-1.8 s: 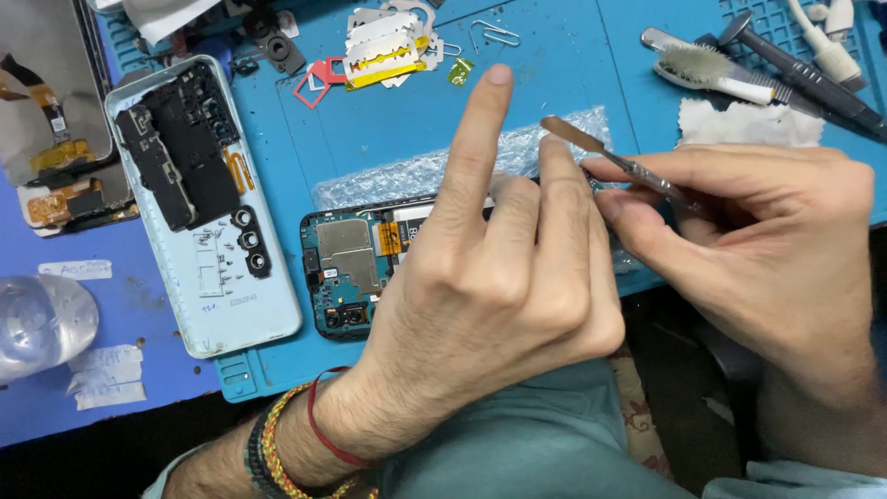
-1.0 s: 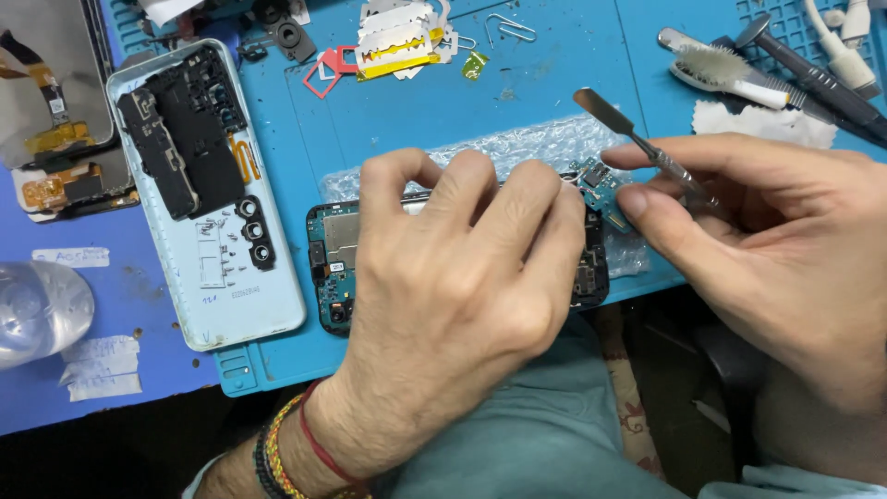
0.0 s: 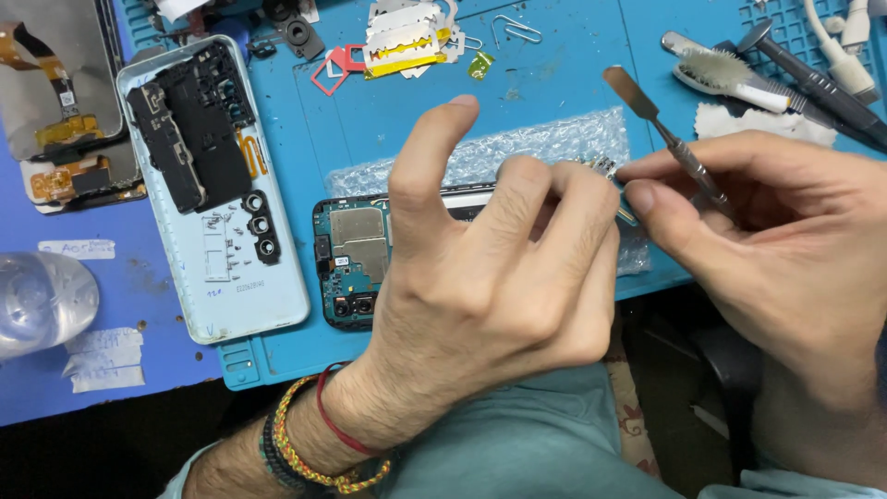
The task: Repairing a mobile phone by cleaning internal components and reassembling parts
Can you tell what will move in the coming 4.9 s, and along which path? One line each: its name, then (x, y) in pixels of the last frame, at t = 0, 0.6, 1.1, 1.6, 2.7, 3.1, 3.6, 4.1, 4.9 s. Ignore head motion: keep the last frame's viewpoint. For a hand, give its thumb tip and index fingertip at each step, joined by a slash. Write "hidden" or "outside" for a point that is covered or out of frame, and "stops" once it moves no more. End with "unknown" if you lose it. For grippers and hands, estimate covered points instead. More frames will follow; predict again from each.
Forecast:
metal spatula pry tool: (675, 146) (667, 156) (664, 162) (662, 165) (678, 159) (678, 161) (683, 162) (674, 172) (673, 178)
left hand: (582, 196)/(565, 225) (570, 198)/(554, 235) (597, 202)/(574, 221) (598, 223)/(582, 214) (605, 204)/(568, 233) (603, 208)/(575, 232) (599, 226)/(578, 235) (595, 251)/(589, 221) (603, 243)/(590, 223)
right hand: (629, 184)/(637, 160) (632, 179)/(640, 169) (626, 196)/(638, 177) (624, 198)/(637, 183) (637, 188)/(650, 177) (639, 191)/(658, 181) (640, 190)/(659, 181) (637, 197)/(659, 191) (626, 208)/(654, 200)

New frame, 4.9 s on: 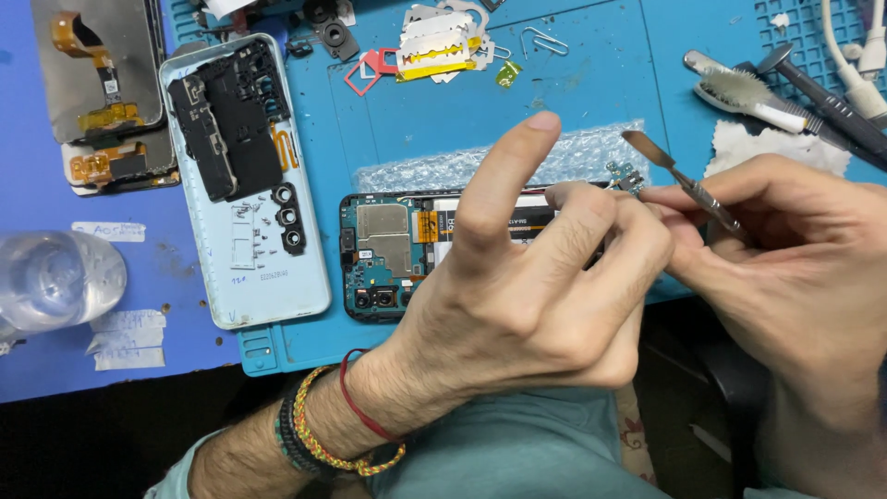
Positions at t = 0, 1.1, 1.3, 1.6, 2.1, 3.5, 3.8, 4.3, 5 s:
metal spatula pry tool: (690, 187) (735, 137) (720, 150) (731, 155) (717, 161) (809, 123) (721, 80) (699, 110) (692, 111)
small green circuit board: (631, 182) (643, 189) (637, 201) (633, 211) (623, 208) (669, 153) (629, 112) (619, 133) (615, 129)
left hand: (628, 240)/(612, 223) (595, 214)/(581, 161) (649, 244)/(585, 148) (627, 203)/(574, 186) (584, 177)/(543, 208) (514, 328)/(478, 260) (515, 315)/(476, 243) (540, 302)/(468, 185) (560, 315)/(531, 182)
right hand: (643, 214)/(670, 207) (678, 171)/(700, 158) (664, 186)/(684, 166) (661, 196)/(692, 174) (640, 211)/(672, 182) (682, 176)/(719, 151) (646, 130)/(678, 111) (651, 139)/(674, 114) (651, 140)/(664, 117)

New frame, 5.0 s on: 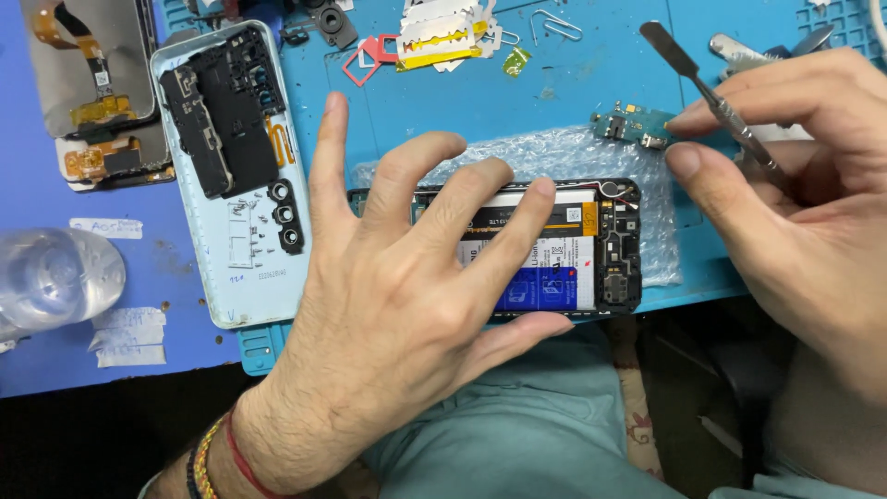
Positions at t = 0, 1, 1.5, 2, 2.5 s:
left hand: (571, 326)/(542, 187) (547, 333)/(594, 179) (549, 343)/(595, 193) (557, 338)/(605, 176) (558, 330)/(602, 179)

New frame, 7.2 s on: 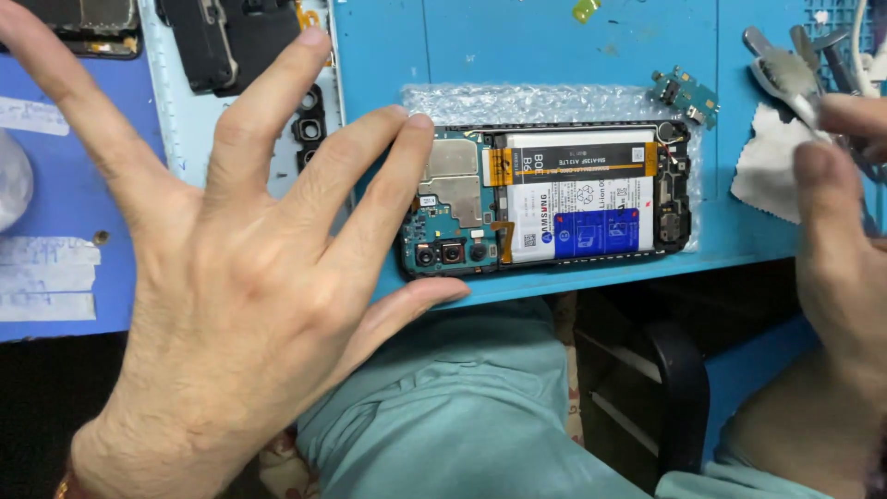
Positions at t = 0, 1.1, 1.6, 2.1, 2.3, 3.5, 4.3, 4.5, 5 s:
thin white antenna cable: (589, 130) (589, 130) (589, 130) (577, 132) (578, 134) (597, 133) (672, 88) (658, 96) (570, 141)
left hand: (462, 299)/(417, 119) (466, 294)/(410, 115) (471, 292)/(411, 117) (469, 292)/(409, 118) (471, 291)/(410, 119) (473, 294)/(410, 117) (467, 299)/(406, 126) (465, 301)/(404, 131) (466, 301)/(398, 134)
right hand: (794, 152)/(811, 100) (679, 188)/(676, 135) (725, 153)/(708, 119) (711, 193)/(668, 159) (711, 187)/(663, 159) (721, 164)/(704, 103) (786, 30)/(786, 49) unknown

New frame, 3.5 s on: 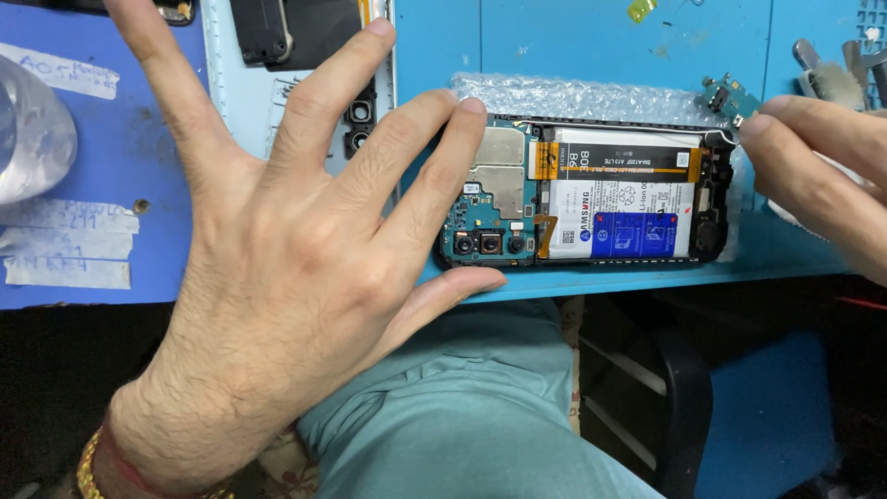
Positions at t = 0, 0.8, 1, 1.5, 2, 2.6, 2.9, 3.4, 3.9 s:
thin white antenna cable: (635, 130) (701, 93) (690, 99) (620, 133) (581, 131) (565, 128) (548, 129) hidden hidden
left hand: (503, 286)/(457, 96) (497, 290)/(456, 105) (494, 292)/(454, 110) (495, 292)/(447, 112) (491, 291)/(434, 113) (493, 287)/(424, 120) (494, 287)/(420, 129) (490, 286)/(432, 118) (488, 289)/(453, 143)
right hand: (759, 170)/(745, 108) (824, 41)/(821, 60) unknown

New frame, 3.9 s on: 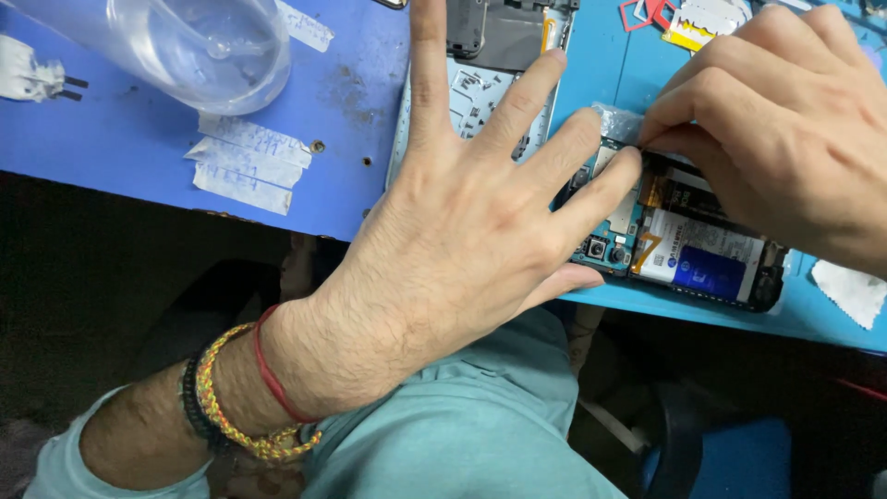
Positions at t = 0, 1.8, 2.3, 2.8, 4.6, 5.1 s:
thin white antenna cable: hidden hidden (493, 44) (512, 28) stops
thin red antenna cable: (734, 171) (734, 171) (734, 171) (734, 171) hidden (886, 97)
left hand: (594, 281)/(621, 144) (640, 421)/(596, 466) (640, 410)/(601, 447) (635, 246)/(639, 162) (676, 261)/(638, 132) (721, 238)/(678, 128)

